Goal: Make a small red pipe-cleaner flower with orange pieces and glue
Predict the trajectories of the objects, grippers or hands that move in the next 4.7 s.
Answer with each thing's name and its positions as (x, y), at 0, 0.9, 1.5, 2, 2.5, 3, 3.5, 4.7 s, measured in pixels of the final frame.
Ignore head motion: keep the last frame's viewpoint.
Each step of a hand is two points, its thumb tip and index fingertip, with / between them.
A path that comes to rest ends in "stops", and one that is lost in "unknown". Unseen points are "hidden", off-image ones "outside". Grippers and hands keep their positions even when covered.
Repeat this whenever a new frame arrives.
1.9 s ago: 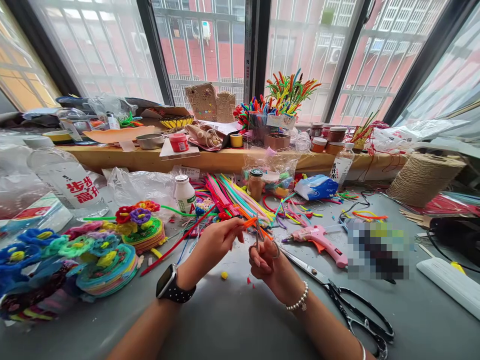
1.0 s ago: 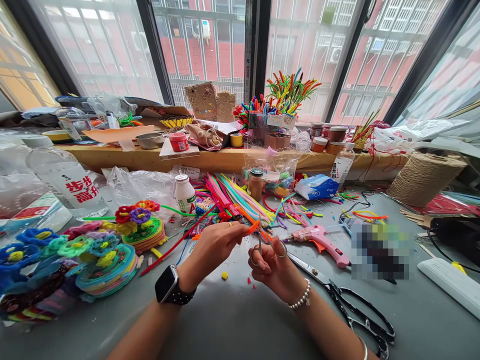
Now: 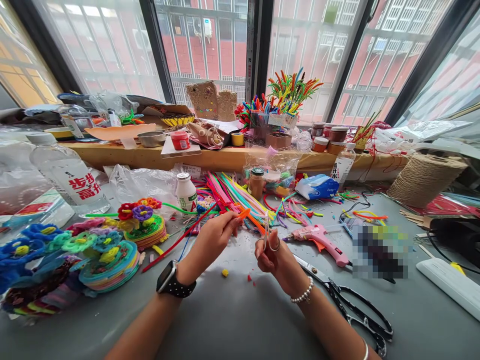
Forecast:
small silver scissors: (267, 235) (252, 266) stops
orange pipe-cleaner pieces: (241, 216) (260, 231) (268, 229) (250, 242) (250, 256) (244, 257) stops
long orange pipe cleaner: (257, 223) (257, 223) (257, 223) (257, 223) (255, 222) (259, 213) (235, 222) (245, 215)
left hand: (239, 220)/(239, 230) (260, 240)/(260, 256) (249, 239)/(250, 244) (233, 249)/(228, 254) (224, 250)/(229, 254) (243, 242)/(240, 238) (248, 227)/(247, 238) (247, 225)/(247, 226)
right hand: (269, 231)/(259, 261) (261, 233)/(254, 244) (290, 217)/(285, 220) (273, 230)/(276, 235) (265, 234)/(263, 241) (259, 239)/(260, 235) (254, 246)/(254, 239) (264, 236)/(261, 239)

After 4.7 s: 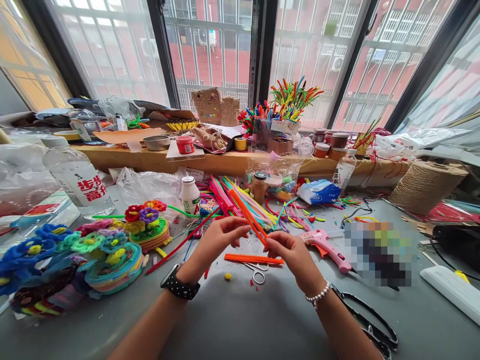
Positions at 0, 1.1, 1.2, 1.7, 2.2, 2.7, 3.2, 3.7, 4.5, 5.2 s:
small silver scissors: (255, 270) (259, 278) (260, 274) (260, 264) (269, 238) (278, 226) (276, 232) (268, 235) (267, 240) (268, 239)
long orange pipe cleaner: (250, 219) (238, 227) (235, 228) (234, 204) (253, 218) (264, 226) (262, 232) (257, 227) (259, 230) (262, 233)
left hand: (251, 228)/(251, 230) (240, 223)/(251, 213) (240, 220)/(249, 213) (234, 213)/(237, 209) (247, 227)/(248, 234) (253, 236)/(255, 237) (262, 238)/(268, 236) (254, 232)/(258, 239) (253, 237)/(261, 233) (254, 240)/(263, 237)
right hand: (267, 240)/(264, 243) (274, 285)/(270, 278) (275, 284)/(271, 279) (263, 289)/(271, 288) (295, 243)/(257, 277) (304, 227)/(268, 259) (300, 241)/(268, 270) (286, 249)/(258, 272) (286, 247)/(266, 271) (300, 238)/(261, 268)

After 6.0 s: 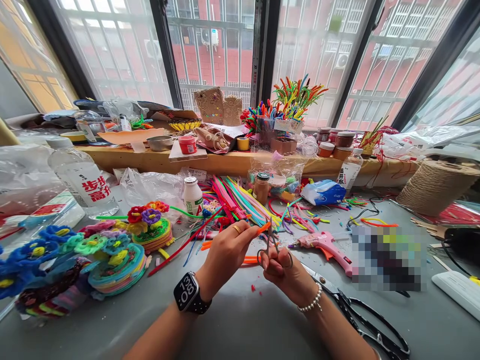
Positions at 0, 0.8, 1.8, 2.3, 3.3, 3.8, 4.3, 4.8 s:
small silver scissors: (270, 238) (275, 246) (274, 243) (273, 242) (273, 242) (277, 239) (276, 240) (272, 256)
long orange pipe cleaner: (260, 230) (263, 236) (261, 231) (261, 230) (263, 230) (268, 237) (266, 238) (238, 212)
left hand: (253, 236)/(259, 233) (253, 239)/(257, 244) (248, 235)/(252, 240) (248, 235)/(252, 240) (249, 236)/(252, 240) (256, 243)/(258, 246) (255, 240)/(256, 244) (240, 220)/(241, 229)
right hand: (286, 250)/(266, 270) (304, 235)/(284, 282) (295, 253)/(274, 286) (288, 247)/(278, 283) (289, 260)/(276, 284) (313, 256)/(277, 283) (290, 259)/(285, 281) (260, 265)/(271, 276)

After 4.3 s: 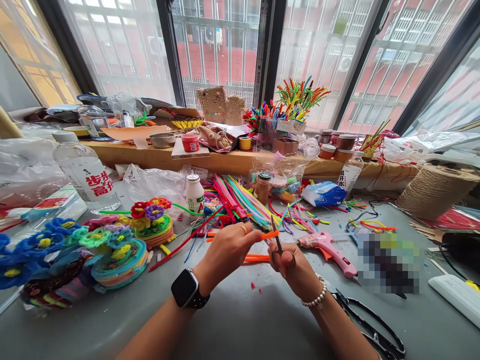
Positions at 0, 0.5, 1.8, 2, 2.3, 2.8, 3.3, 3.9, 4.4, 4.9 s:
small silver scissors: (277, 238) (272, 254) (254, 292) stops
orange pipe-cleaner pieces: (256, 259) (256, 259) (256, 259) (256, 259) (268, 259) (270, 254) (261, 231) (254, 240) (261, 255) (260, 256)
long orange pipe cleaner: (267, 236) (240, 210) (265, 248) (267, 245) (267, 255) (269, 254) (259, 231) (253, 240) (260, 255) (259, 256)
left hand: (256, 238)/(257, 242) (242, 218)/(242, 227) (264, 251)/(268, 256) (256, 246)/(260, 251) (253, 254)/(259, 252) (251, 251)/(252, 253) (250, 233)/(243, 239) (264, 236)/(264, 247) (261, 238)/(258, 244) (259, 235)/(254, 242)
right hand: (291, 256)/(284, 278) (261, 263)/(271, 274) (272, 248)/(270, 249) (279, 244)/(277, 245) (281, 253)/(277, 252) (275, 261)/(269, 247) (278, 241)/(274, 251) (255, 250)/(252, 269) (257, 254)/(251, 268) (255, 258)/(255, 263)

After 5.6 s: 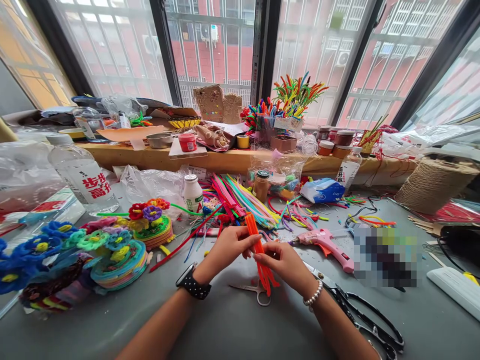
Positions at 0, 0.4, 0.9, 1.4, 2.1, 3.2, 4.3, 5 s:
orange pipe-cleaner pieces: (259, 252) (253, 240) (250, 249) (251, 257) (248, 254) (253, 253) stops
long orange pipe cleaner: (259, 252) (253, 240) (250, 249) (251, 257) (247, 251) hidden hidden hidden
red pipe-cleaner flower: (224, 219) (224, 219) (224, 219) (223, 220) (224, 220) (264, 232) (198, 194) (214, 186)
left hand: (262, 237)/(259, 248) (248, 224)/(244, 232) (214, 216)/(213, 203) (222, 224)/(216, 227) (218, 226)/(217, 231) (261, 239)/(264, 239) (208, 199)/(210, 191) (215, 199)/(217, 202)
right hand: (255, 256)/(258, 266) (261, 253)/(264, 267) (263, 258)/(268, 266) (266, 258)/(265, 261) (266, 258)/(262, 260) (261, 250)/(257, 254) (271, 284)/(264, 279) (262, 304)/(261, 294)

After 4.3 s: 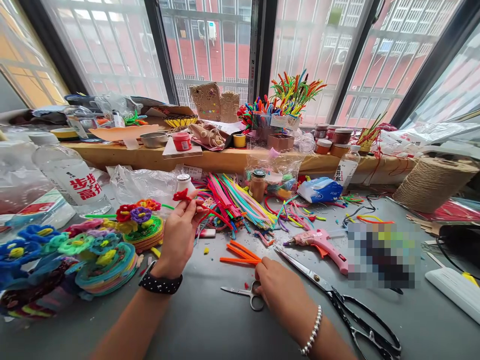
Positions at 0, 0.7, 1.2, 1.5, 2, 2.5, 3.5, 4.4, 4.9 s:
small silver scissors: (247, 293) (244, 298) (248, 302) (250, 285) (259, 246) (265, 239) (262, 241) (251, 261) (244, 268)
red pipe-cleaner flower: (185, 197) (204, 188) (200, 185) (196, 184) (212, 188) (231, 196) (216, 204) (228, 188) (237, 191)
left hand: (200, 201)/(201, 192) (206, 200)/(209, 204) (207, 201)/(214, 199) (206, 201)/(211, 198) (220, 207)/(223, 205) (237, 218)/(242, 217) (254, 235)/(254, 235) (234, 217)/(237, 214) (239, 220)/(241, 220)
right hand: (265, 288)/(259, 283) (255, 309)/(255, 299) (269, 310)/(262, 305) (266, 296)/(263, 299) (251, 259)/(258, 274) (246, 260)/(249, 268) (260, 247)/(263, 257) (251, 284)/(240, 290) (249, 298)/(241, 304)

